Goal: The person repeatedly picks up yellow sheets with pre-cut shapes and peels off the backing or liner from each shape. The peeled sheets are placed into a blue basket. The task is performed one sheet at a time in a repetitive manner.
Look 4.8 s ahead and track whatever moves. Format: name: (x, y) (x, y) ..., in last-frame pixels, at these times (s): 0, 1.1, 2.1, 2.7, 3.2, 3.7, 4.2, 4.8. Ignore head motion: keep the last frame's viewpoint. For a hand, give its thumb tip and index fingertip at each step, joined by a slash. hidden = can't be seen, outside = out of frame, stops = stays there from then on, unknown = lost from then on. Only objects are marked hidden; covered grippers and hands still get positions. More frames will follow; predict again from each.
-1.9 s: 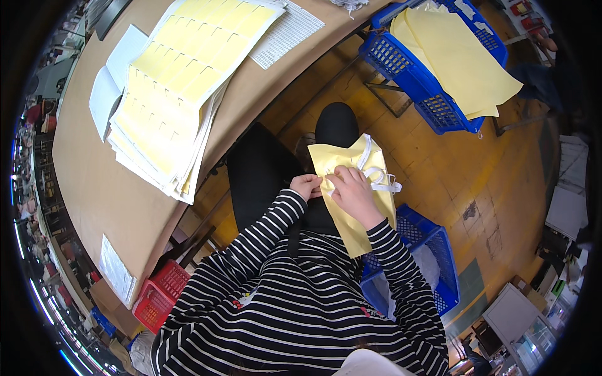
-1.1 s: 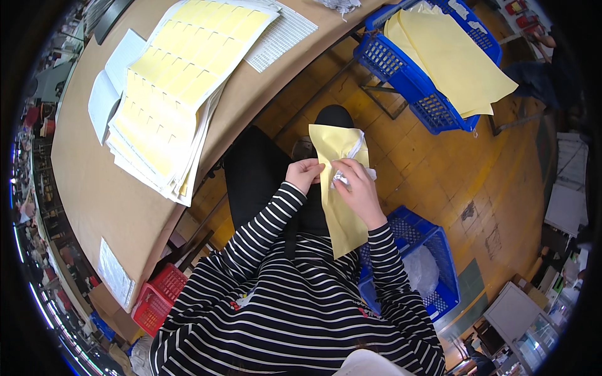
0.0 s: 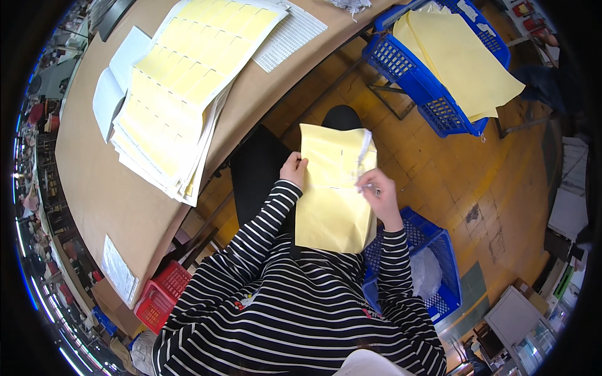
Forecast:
yellow backing sheet: (335, 188) (345, 189) (341, 185) (357, 185) (342, 195) (322, 177) (316, 184) (330, 185)
bunch of white paper strips: (364, 179) (370, 176) (489, 241) (374, 158) (368, 168) (457, 187) (384, 168) (352, 184)
left hand: (306, 159)/(304, 158) (320, 169)/(323, 172) (277, 150)/(277, 151) (313, 162)/(308, 153) (291, 171)/(288, 163) (257, 173)/(259, 162) (271, 179)/(273, 172) (338, 146)/(337, 122)
right hand: (364, 189)/(364, 186) (355, 191)/(351, 188) (506, 255)/(510, 258) (340, 159)/(348, 141) (341, 173)/(337, 160) (474, 180)/(487, 171) (361, 147)/(365, 134) (312, 205)/(308, 196)

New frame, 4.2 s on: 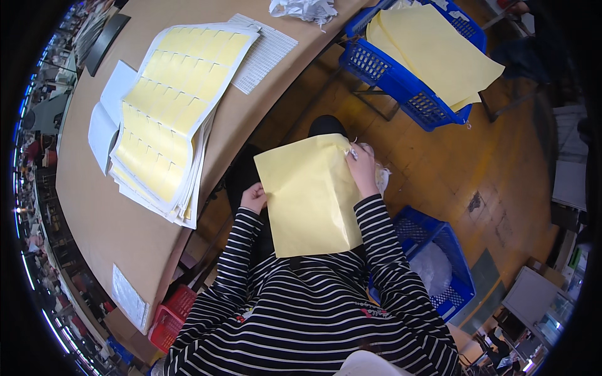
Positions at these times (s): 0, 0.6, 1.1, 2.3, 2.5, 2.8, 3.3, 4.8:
yellow backing sheet: (310, 196) (324, 194) (330, 185) (349, 142) (366, 114) (337, 129) (425, 103) (341, 205)
bunch of white paper strips: (374, 171) (345, 191) (404, 136) (401, 157) (416, 165) (471, 187) (567, 268) (368, 214)
left hand: (267, 196)/(268, 188) (327, 156)/(323, 133) (352, 147)/(361, 127) (343, 146)/(355, 131) (299, 120)/(327, 120) (269, 115)/(298, 108) (297, 110)/(323, 102) (282, 173)/(290, 170)
right hand: (349, 154)/(352, 140) (307, 216)/(303, 208) (397, 119)/(407, 85) (452, 146)/(439, 127) (466, 160)/(460, 157) (511, 207)/(506, 198) unknown

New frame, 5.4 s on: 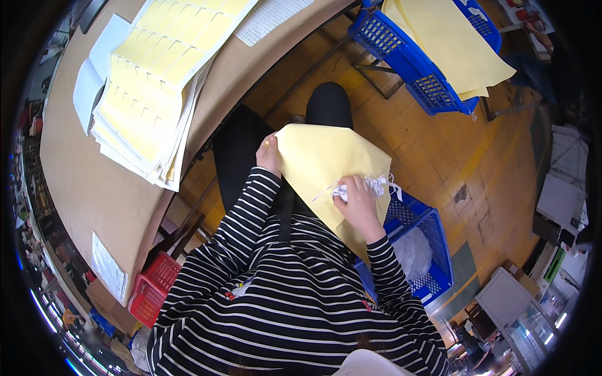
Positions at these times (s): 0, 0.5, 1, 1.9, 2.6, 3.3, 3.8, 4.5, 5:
yellow backing sheet: (331, 175) (334, 174) (336, 167) (343, 166) (363, 177) (466, 12) (449, 29) stops
bunch of white paper strips: (363, 188) (361, 194) (353, 189) (355, 183) (389, 182) (452, 206) (455, 160) (358, 123) (304, 76)
left hand: (272, 135)/(280, 133) (272, 134)/(280, 132) (275, 135)/(282, 132) (270, 131)/(278, 128) (292, 137)/(296, 126) (401, 1)/outside (423, 111)/(428, 109) (390, 125)/(390, 120) (288, 38)/(285, 25)
right hand: (339, 197)/(341, 180) (341, 208)/(342, 197) (331, 205)/(333, 186) (327, 197)/(331, 180) (370, 193)/(374, 183) (450, 204)/(457, 201) (473, 176)/(478, 163) (373, 135)/(374, 108) (374, 145)/(385, 131)

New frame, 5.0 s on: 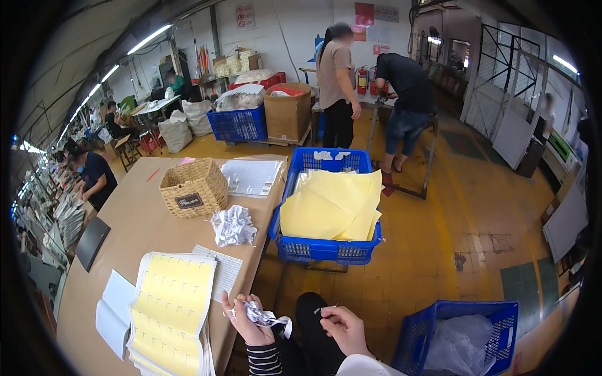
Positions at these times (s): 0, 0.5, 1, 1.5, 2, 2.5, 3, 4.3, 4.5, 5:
bunch of white paper strips: (259, 315) (306, 314) (283, 313) (295, 324) (296, 320) (292, 316) (310, 316) (324, 348) (318, 356) (310, 360)
left hand: (239, 301)/(235, 293) (335, 327)/(298, 299) (289, 320)/(268, 299) (311, 332)/(301, 313) (299, 325)/(291, 309) (307, 324)/(290, 302) (304, 324)/(303, 301) (319, 341)/(288, 302) (315, 340)/(292, 301) (309, 348)/(321, 318)
right hand: (317, 326)/(317, 315) (322, 312)/(320, 304) (311, 331)/(310, 327) (320, 340)/(312, 335) (309, 335)/(309, 329) (310, 330)/(309, 314) (326, 321)/(328, 294) (325, 366)/(310, 327) (309, 365)/(297, 343) (304, 370)/(300, 350)

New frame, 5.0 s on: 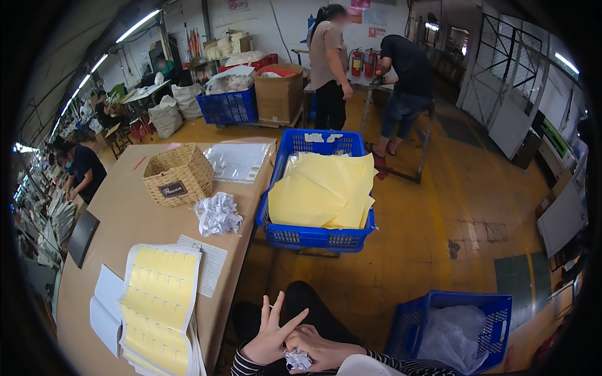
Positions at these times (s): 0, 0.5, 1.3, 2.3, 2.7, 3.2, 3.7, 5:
bunch of white paper strips: (298, 359) (325, 310) (205, 183) (222, 210) stops
tiny white paper scrap: (270, 305) (234, 314) hidden hidden hidden hidden (261, 322) (285, 318)
left hand: (298, 344)/(309, 314) (244, 324)/(233, 303) (208, 323)/(206, 316) (208, 323)/(205, 318) (211, 323)/(206, 317) (215, 322)/(211, 320) (259, 325)/(263, 321) (281, 322)/(284, 319)
right hand: (293, 369)/(287, 348) (312, 319)/(326, 301) (214, 197)/(217, 181) (223, 224)/(229, 216) (229, 229)/(229, 222) (239, 232)/(240, 228) (264, 326)/(259, 321) (295, 331)/(286, 318)

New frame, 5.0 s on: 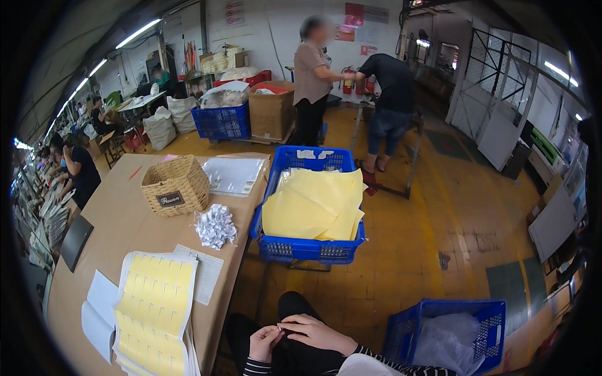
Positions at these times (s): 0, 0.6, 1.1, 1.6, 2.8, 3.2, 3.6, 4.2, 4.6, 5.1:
tiny white paper scrap: (279, 326) (273, 328) (262, 344) (289, 331) (285, 332) (289, 336) (294, 350) (276, 349) (282, 359) (222, 290)
left hand: (275, 330)/(278, 327) (273, 332)/(272, 328) (261, 345)/(259, 342) (285, 332)/(288, 328) (281, 333)/(283, 329) (288, 338)/(277, 323) (292, 351)/(278, 331) (275, 351)/(261, 337) (280, 359)/(265, 335) (211, 354)/(207, 344)
right hand: (290, 338)/(281, 325) (301, 338)/(278, 322) (350, 137)/(358, 127) (296, 333)/(291, 330) (290, 334)/(289, 330) (296, 340)/(296, 336) (301, 353)/(299, 349) (284, 355)/(284, 352) (284, 360)/(284, 358) (228, 288)/(226, 282)

